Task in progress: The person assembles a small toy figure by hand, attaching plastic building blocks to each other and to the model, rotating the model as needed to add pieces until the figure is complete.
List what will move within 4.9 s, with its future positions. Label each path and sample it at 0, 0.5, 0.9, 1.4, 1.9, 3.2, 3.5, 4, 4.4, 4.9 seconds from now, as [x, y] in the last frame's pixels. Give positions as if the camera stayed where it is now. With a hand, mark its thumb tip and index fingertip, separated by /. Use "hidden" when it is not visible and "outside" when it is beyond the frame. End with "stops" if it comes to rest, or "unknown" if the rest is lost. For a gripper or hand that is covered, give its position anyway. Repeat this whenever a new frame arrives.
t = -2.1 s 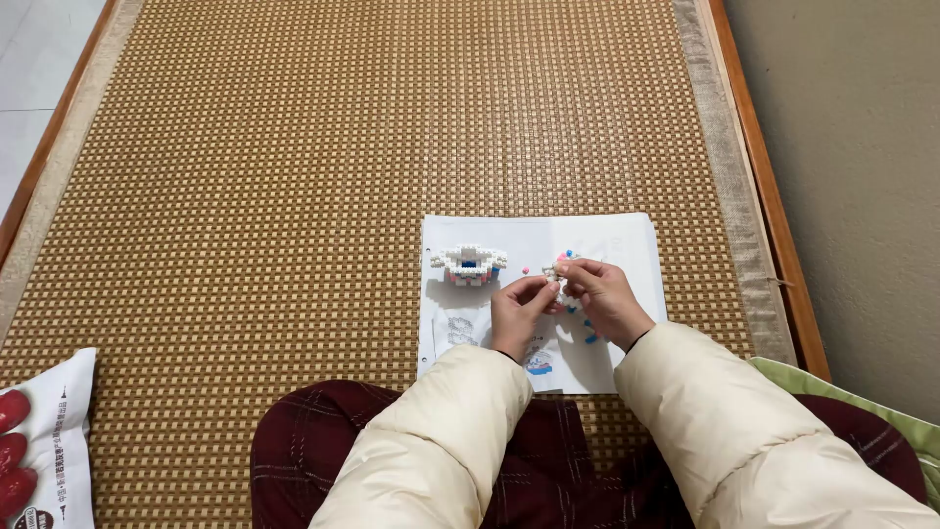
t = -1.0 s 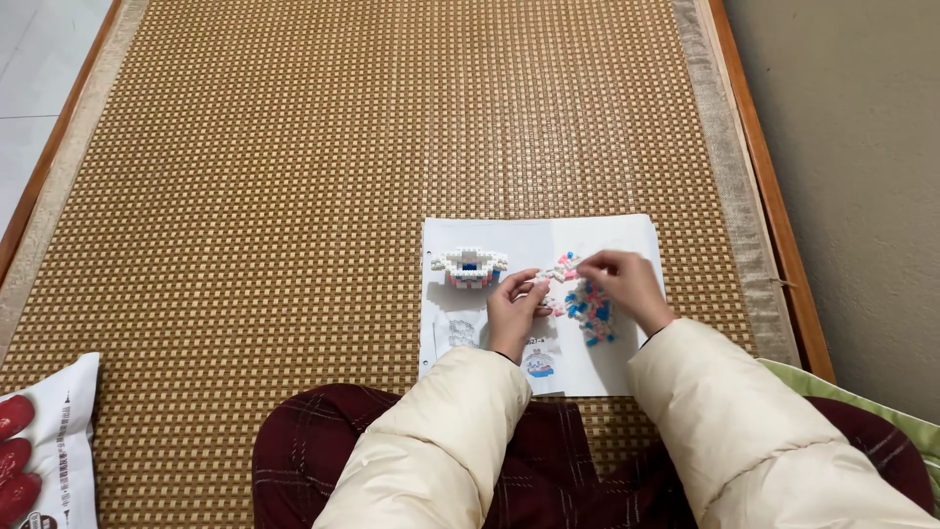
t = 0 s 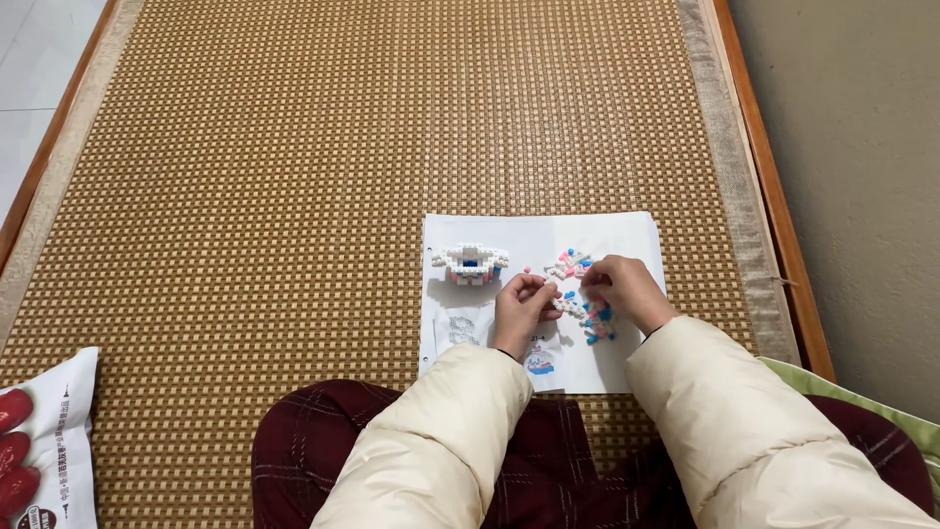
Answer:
tiny white block: hidden [586, 275] [559, 275] [561, 279] hidden hidden hidden hidden hidden hidden
right hand: [588, 295]/[587, 290] [587, 284]/[591, 276] [566, 286]/[563, 277] [566, 289]/[564, 279] [563, 266]/[559, 266] [560, 270]/[558, 265] [560, 275]/[561, 263] stops

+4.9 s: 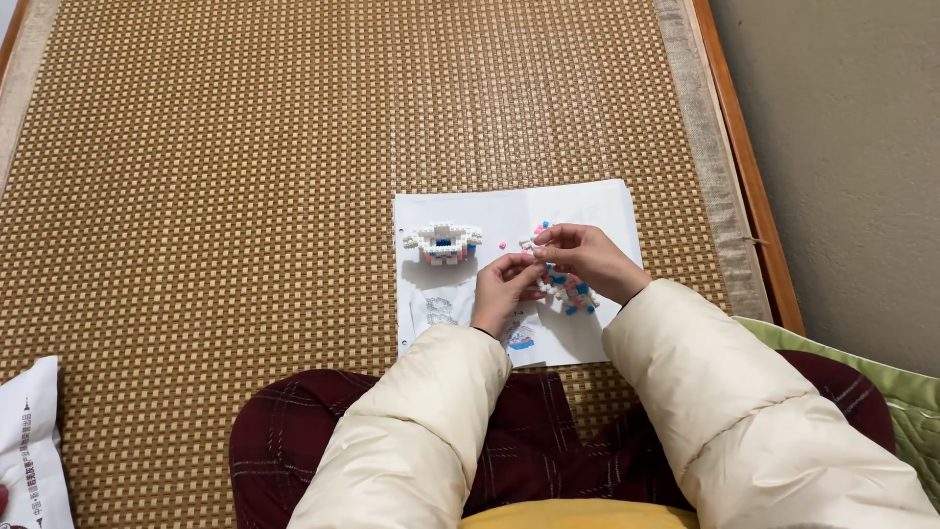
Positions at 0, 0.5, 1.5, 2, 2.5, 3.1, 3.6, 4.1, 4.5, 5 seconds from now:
small white block assembly: [538, 259] [540, 261] [549, 282] [536, 259] [530, 254] stops
tiny white block: hidden hidden hidden [539, 231] [532, 246] stops
left hand: [542, 267]/[535, 260] [544, 270]/[537, 262] [557, 293]/[550, 278] [544, 266]/[532, 260] [537, 259]/[525, 257] stops
right hand: [532, 254]/[532, 244] [537, 256]/[536, 244] [540, 253]/[542, 248] [540, 237]/[546, 229] [537, 251]/[536, 240] stops

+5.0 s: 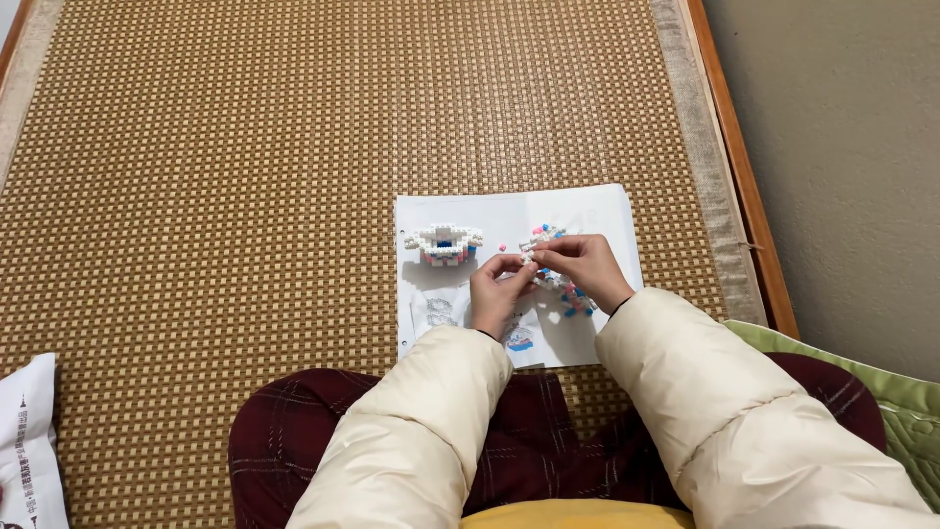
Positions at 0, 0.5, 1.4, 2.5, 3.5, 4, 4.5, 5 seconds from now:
right hand: [537, 258]/[536, 248] [537, 257]/[537, 248] [537, 255]/[536, 246] [535, 259]/[532, 247] [560, 262]/[563, 255] [559, 260]/[563, 235] [549, 254]/[551, 243] [547, 252]/[543, 251]

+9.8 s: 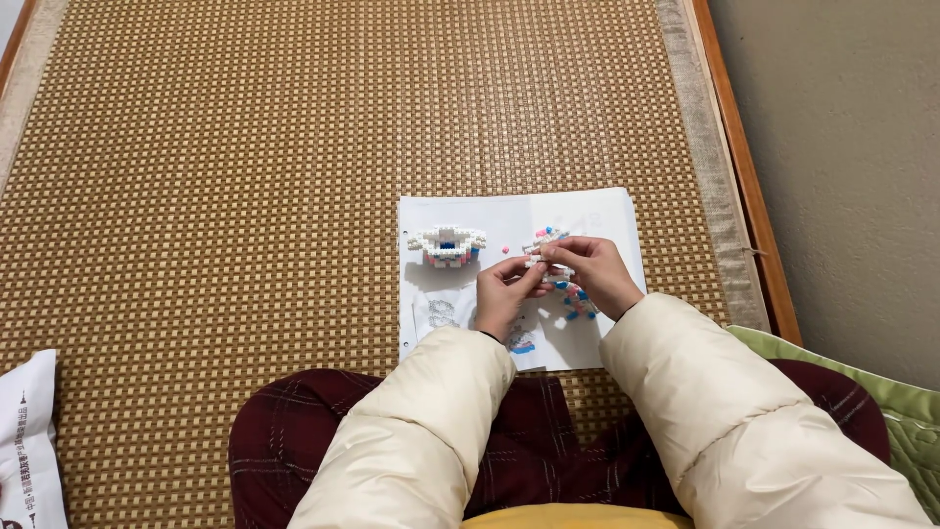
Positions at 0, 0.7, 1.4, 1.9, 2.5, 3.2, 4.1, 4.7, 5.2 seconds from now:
right hand: [544, 253]/[543, 249] [540, 254]/[541, 248] [547, 256]/[542, 250] [567, 256]/[567, 248] [541, 248]/[540, 246] [551, 247]/[552, 236] [547, 252]/[544, 248] stops

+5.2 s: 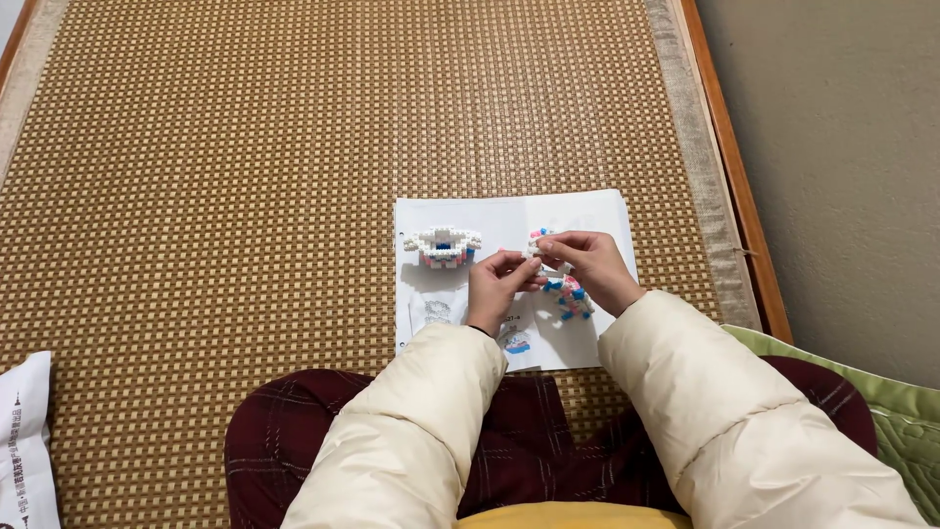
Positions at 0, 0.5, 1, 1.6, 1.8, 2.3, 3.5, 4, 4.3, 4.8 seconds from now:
small white block assembly: [535, 254] [536, 256] [530, 271] [539, 279] [539, 280] [541, 279] [541, 279] [542, 279] [536, 271] [531, 269]
tiny white block: hidden hidden hidden hidden hidden hidden hidden [553, 226] [551, 245] [547, 252]
left hand: [537, 262]/[530, 261] [541, 268]/[536, 262] [543, 284]/[535, 264] [549, 289]/[545, 278] [548, 289]/[546, 278] [547, 289]/[545, 278] [548, 289]/[546, 279] [548, 287]/[546, 277] [544, 278]/[541, 265] [541, 272]/[534, 265]
right hand: [541, 248]/[540, 241] [540, 260]/[539, 239] [553, 248]/[554, 236] [544, 244]/[540, 236] [544, 248]/[539, 242] [546, 262]/[551, 250] [553, 244]/[549, 230] [555, 229]/[557, 220] [555, 256]/[553, 239] [551, 262]/[549, 248]

